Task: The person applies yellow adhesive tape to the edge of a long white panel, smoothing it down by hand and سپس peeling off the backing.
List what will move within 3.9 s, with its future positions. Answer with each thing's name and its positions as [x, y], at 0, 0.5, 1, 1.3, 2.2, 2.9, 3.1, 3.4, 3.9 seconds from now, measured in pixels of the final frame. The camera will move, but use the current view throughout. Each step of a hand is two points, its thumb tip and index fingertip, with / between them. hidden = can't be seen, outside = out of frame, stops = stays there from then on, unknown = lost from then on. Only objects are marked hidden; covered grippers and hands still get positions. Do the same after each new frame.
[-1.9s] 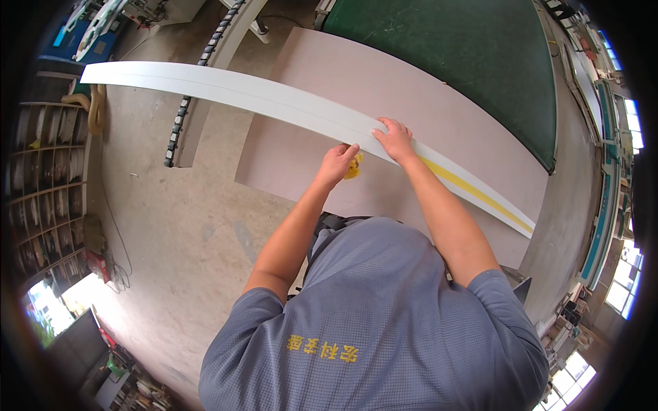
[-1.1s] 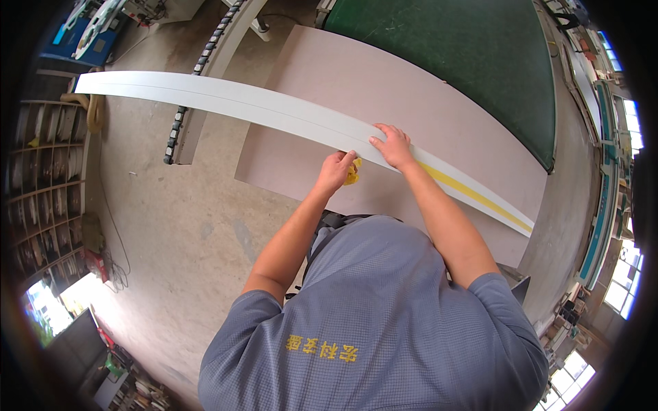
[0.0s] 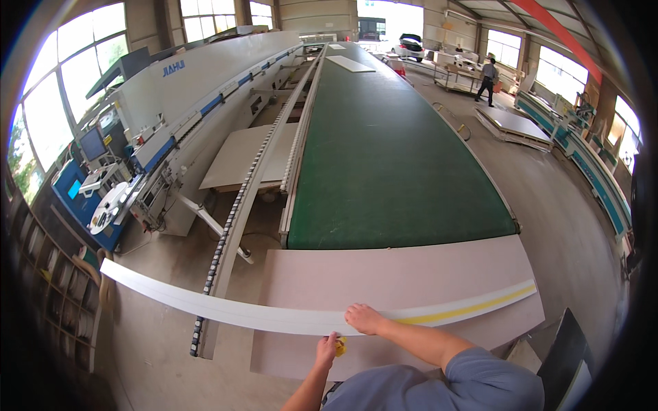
long white panel: [300, 322] [306, 323] [307, 324] [308, 325] [316, 323] [333, 321] [340, 320] [365, 319] [369, 320]
crumpled yellow tape wad: [340, 346] [341, 347] [340, 348] [338, 347] [339, 345] [341, 344] [345, 344] [393, 351] hidden
yellow tape strip: [409, 321] [409, 321] [363, 327] [371, 328] [405, 332] [454, 332] [437, 326] [418, 319] [412, 314]
left hand: [334, 332]/[340, 339] [334, 332]/[341, 339] [332, 333]/[339, 340] [331, 333]/[339, 341] [333, 331]/[338, 341] [332, 327]/[339, 337] [342, 330]/[346, 336] [394, 339]/[386, 330] [409, 345]/[396, 325]
right hand: [352, 320]/[352, 318] [347, 323]/[353, 322] [361, 331]/[367, 334] [372, 336]/[376, 338] [419, 344]/[422, 345] [495, 341]/[497, 345] [523, 311]/[525, 309] [423, 325]/[424, 313] [414, 312]/[414, 305]

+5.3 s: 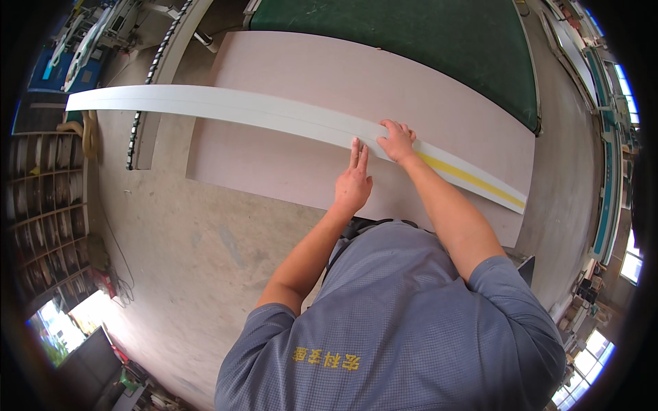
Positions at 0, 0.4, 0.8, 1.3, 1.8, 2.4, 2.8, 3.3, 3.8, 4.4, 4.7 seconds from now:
long white panel: [311, 121] [312, 121] [316, 121] [312, 121] [311, 123] [340, 125] [335, 129] [336, 128] [338, 129] [341, 131] [346, 131]
yellow tape strip: hidden [389, 141] [391, 143] [394, 144] [397, 146] [391, 146] [388, 147] [384, 147] [394, 143] [407, 155] [421, 162]
right hand: [378, 138]/[381, 125] [390, 145]/[385, 135] [384, 139]/[385, 141] [389, 139]/[390, 136] [410, 155]/[410, 152] [387, 150]/[381, 146] [388, 146]/[387, 144] [388, 148]/[388, 146] [401, 153]/[398, 149] [419, 164]/[414, 157] [435, 170]/[430, 164]

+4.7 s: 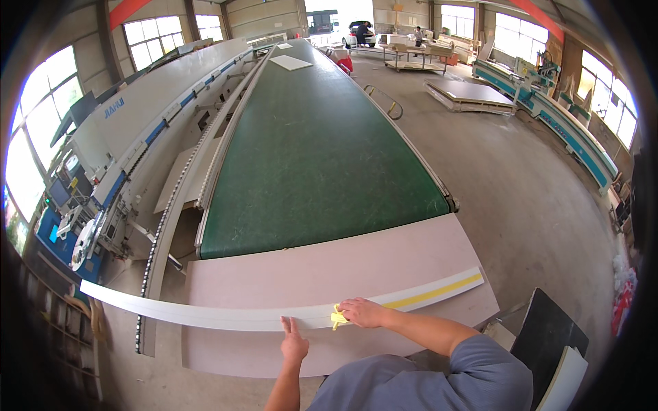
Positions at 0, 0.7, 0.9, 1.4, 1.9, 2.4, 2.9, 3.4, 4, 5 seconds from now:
long white panel: [270, 320] [283, 321] [284, 317] [293, 318] [299, 318] [297, 319] [302, 320] [294, 320] [297, 320] [307, 319]
crumpled yellow tape wad: hidden hidden hidden [310, 344] [376, 336] [357, 344] [359, 339] [292, 321] [352, 351] [368, 333]
yellow tape strip: [338, 317] [379, 316] [394, 309] [472, 262] [377, 323] hidden hidden hidden hidden hidden
left hand: [302, 341]/[289, 318] [299, 340]/[289, 316] [297, 334]/[288, 310] [303, 336]/[293, 311] [373, 320]/[384, 321] [352, 327]/[355, 336] [352, 322]/[355, 334] [296, 321]/[291, 317] [356, 337]/[355, 343] [362, 316]/[366, 325]
right hand: [349, 318]/[345, 316] [399, 317]/[396, 314] [418, 308]/[414, 306] [492, 258]/[490, 257] [383, 337]/[382, 331] [377, 306]/[377, 295] [374, 307]/[374, 296] [376, 306]/[375, 297] [390, 297]/[383, 293] [401, 303]/[401, 302]

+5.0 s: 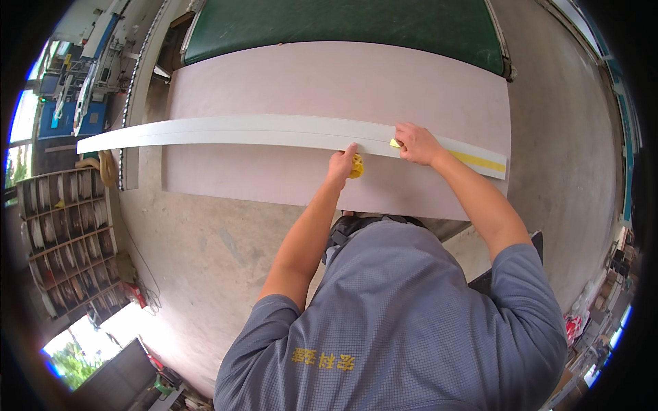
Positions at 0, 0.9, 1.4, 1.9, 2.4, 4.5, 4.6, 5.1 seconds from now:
long white panel: [288, 130] [288, 132] [288, 132] [285, 133] [281, 132] [242, 124] [249, 121] [233, 102]
crumpled yellow tape wad: [356, 166] [354, 167] [350, 166] [347, 165] [343, 164] [254, 264] [280, 264] [300, 288]
yellow tape strip: [452, 155] [438, 156] [465, 159] [497, 167] [531, 176] hidden hidden hidden
left hand: [354, 143]/[357, 156] [348, 143]/[350, 156] [347, 141]/[348, 154] [343, 141]/[344, 154] [341, 140]/[342, 152] [230, 268]/[241, 260] [259, 266]/[270, 257] [287, 286]/[291, 280]
right hand: [406, 146]/[406, 145] [453, 165]/[454, 164] [496, 166]/[497, 165] [540, 179]/[542, 179] [579, 193]/[580, 193] [386, 157]/[376, 125] [394, 153]/[382, 125] [379, 110]/[382, 112]

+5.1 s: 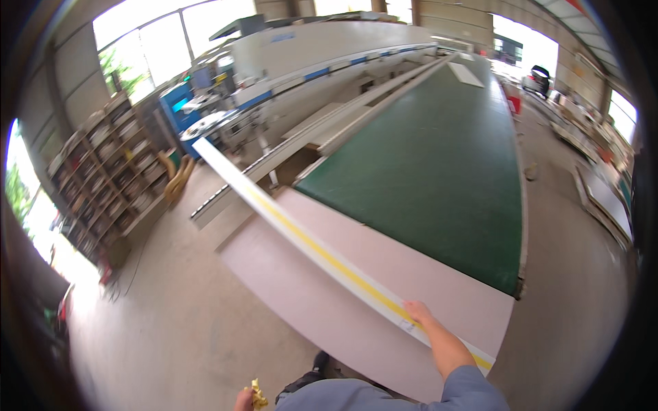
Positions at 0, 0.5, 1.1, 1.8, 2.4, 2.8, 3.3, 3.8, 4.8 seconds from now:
long white panel: [303, 241] [297, 205] [299, 218] [299, 218] [299, 218] [209, 150] [204, 143] stops
crumpled yellow tape wad: [257, 396] [228, 369] [160, 224] [167, 188] [181, 162] [195, 155] hidden hidden hidden
left hand: [248, 386]/[254, 386] [221, 359]/[227, 362] [159, 219]/[162, 212] [168, 180]/[167, 184] [182, 158]/[186, 154] [199, 151]/[203, 153] stops
right hand: [403, 303]/[405, 307] [333, 269]/[344, 250] [155, 219]/[161, 209] [164, 183]/[174, 173] [202, 145]/[207, 141] stops

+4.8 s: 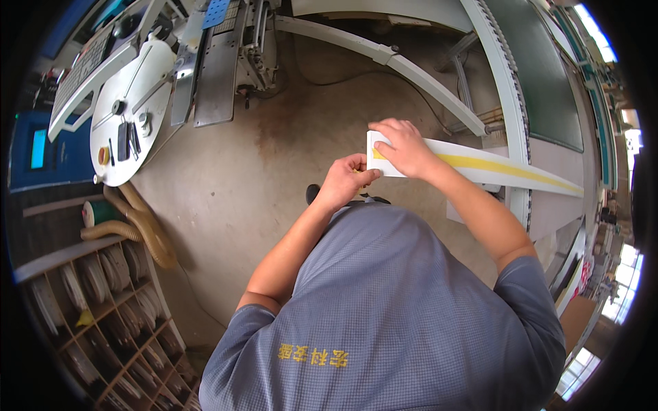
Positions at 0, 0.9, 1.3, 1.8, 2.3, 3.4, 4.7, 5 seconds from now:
long white panel: [499, 170] [488, 169] [487, 169] [488, 173] [487, 172] [489, 171] [477, 170] [475, 167]
right hand: [379, 145]/[375, 127] [379, 150]/[374, 133] [379, 154]/[374, 134] [379, 154]/[374, 134] [379, 155]/[374, 134] [381, 147]/[375, 131] [386, 147]/[383, 141] [385, 142]/[387, 137]

